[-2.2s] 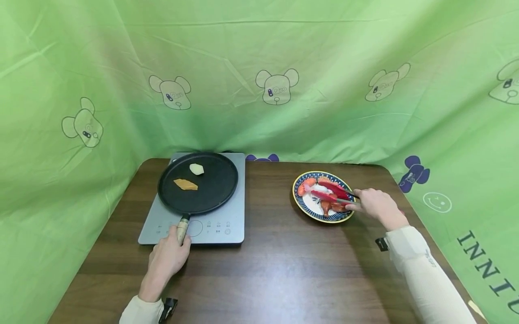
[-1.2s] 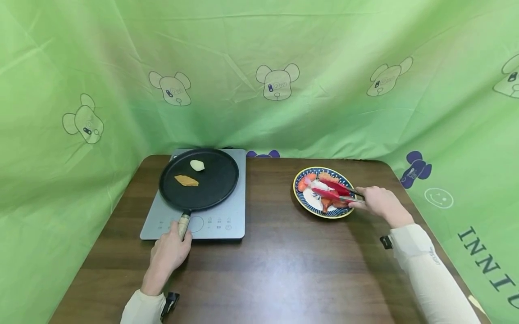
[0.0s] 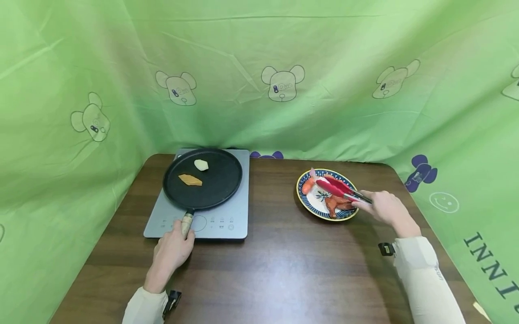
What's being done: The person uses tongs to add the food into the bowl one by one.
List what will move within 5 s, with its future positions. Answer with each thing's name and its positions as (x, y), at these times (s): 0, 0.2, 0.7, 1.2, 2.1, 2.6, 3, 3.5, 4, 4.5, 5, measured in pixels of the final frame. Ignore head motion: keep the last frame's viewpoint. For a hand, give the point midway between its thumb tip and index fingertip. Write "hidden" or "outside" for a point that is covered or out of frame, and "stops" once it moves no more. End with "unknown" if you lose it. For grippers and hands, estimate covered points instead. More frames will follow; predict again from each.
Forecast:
red-tipped metal tongs: (342, 191) (341, 190) (340, 191) (330, 189) (310, 183) (296, 183) (285, 181) (275, 181) (267, 181) (258, 179) (254, 176)
white shrimp sushi with pink tail: (319, 180) (318, 178) (316, 175) (306, 172) (285, 166) (271, 166) (261, 166) (250, 166) (238, 166) (231, 166) (228, 163)
right hand: (363, 199) (363, 199) (361, 201) (351, 200) (328, 194) (313, 196) (302, 196) (292, 194) (284, 193) (276, 190) (273, 187)

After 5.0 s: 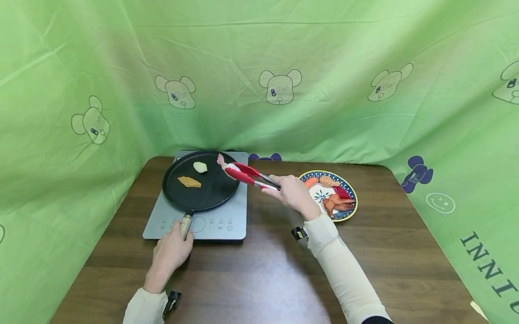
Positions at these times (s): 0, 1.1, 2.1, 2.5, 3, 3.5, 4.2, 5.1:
red-tipped metal tongs: (252, 177) (246, 167) (235, 167) (232, 165) (230, 165) (229, 165) (237, 165) (260, 163)
white shrimp sushi with pink tail: (226, 165) (222, 156) (216, 159) (214, 158) (214, 158) (211, 164) stops
right hand: (271, 188) (262, 179) (252, 177) (249, 177) (247, 176) (246, 177) (252, 176) (276, 174)

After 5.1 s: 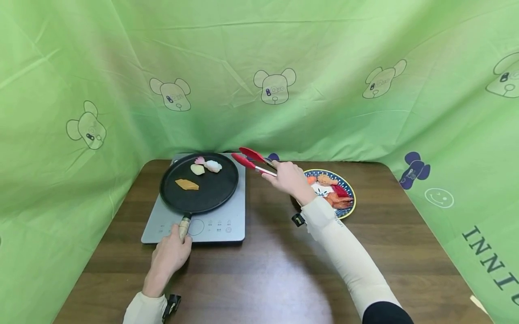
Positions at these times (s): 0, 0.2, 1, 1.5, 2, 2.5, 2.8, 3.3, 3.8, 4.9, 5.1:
red-tipped metal tongs: (256, 163) (264, 164) (303, 170) (324, 177) (335, 180) (339, 184) stops
right hand: (273, 173) (280, 173) (320, 183) (344, 189) (354, 192) stops

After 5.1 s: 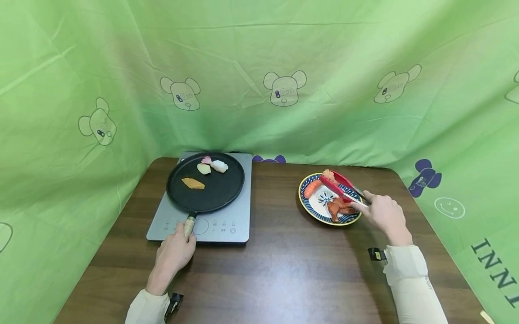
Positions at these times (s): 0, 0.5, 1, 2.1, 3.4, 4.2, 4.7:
red-tipped metal tongs: (344, 189) (341, 188) (333, 187) (304, 185) (280, 182) (258, 189) (248, 191)
small fried chicken drumstick: (330, 176) (326, 173) (316, 172) (286, 170) (263, 169) (240, 176) (230, 181)
right hand: (364, 198) (361, 200) (354, 199) (322, 199) (298, 195) (276, 198) (266, 204)

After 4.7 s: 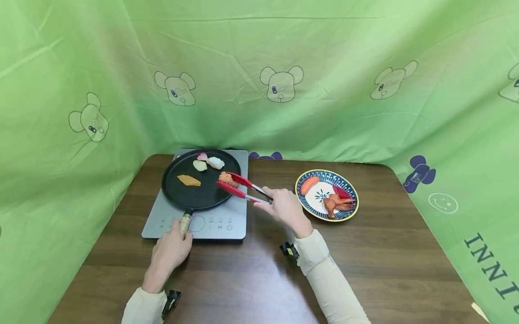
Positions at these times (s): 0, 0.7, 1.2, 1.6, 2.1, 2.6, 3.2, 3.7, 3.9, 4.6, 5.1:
red-tipped metal tongs: (245, 188) (237, 182) (232, 178) (229, 177) (227, 175) (225, 174) (230, 169) (253, 170) (261, 169) (293, 173) (313, 183)
small fried chicken drumstick: (227, 178) (221, 174) (217, 170) (215, 170) (214, 169) (213, 167) (213, 171) stops
right hand: (263, 201) (257, 194) (252, 188) (245, 183) (242, 181) (242, 181) (249, 180) (270, 182) (279, 182) (308, 186) (329, 193)

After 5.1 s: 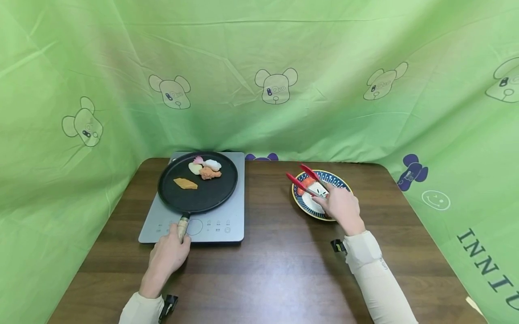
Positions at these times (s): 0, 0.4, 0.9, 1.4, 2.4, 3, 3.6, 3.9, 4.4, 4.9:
red-tipped metal tongs: (310, 184) (317, 189) (326, 194) (338, 200) (327, 194) stops
orange salmon sushi: (306, 184) (306, 184) (309, 188) (316, 191) (310, 183) stops
right hand: (325, 193) (334, 200) (343, 204) (355, 212) (343, 207) (340, 210) (338, 211) (342, 211) (340, 212) (341, 207)

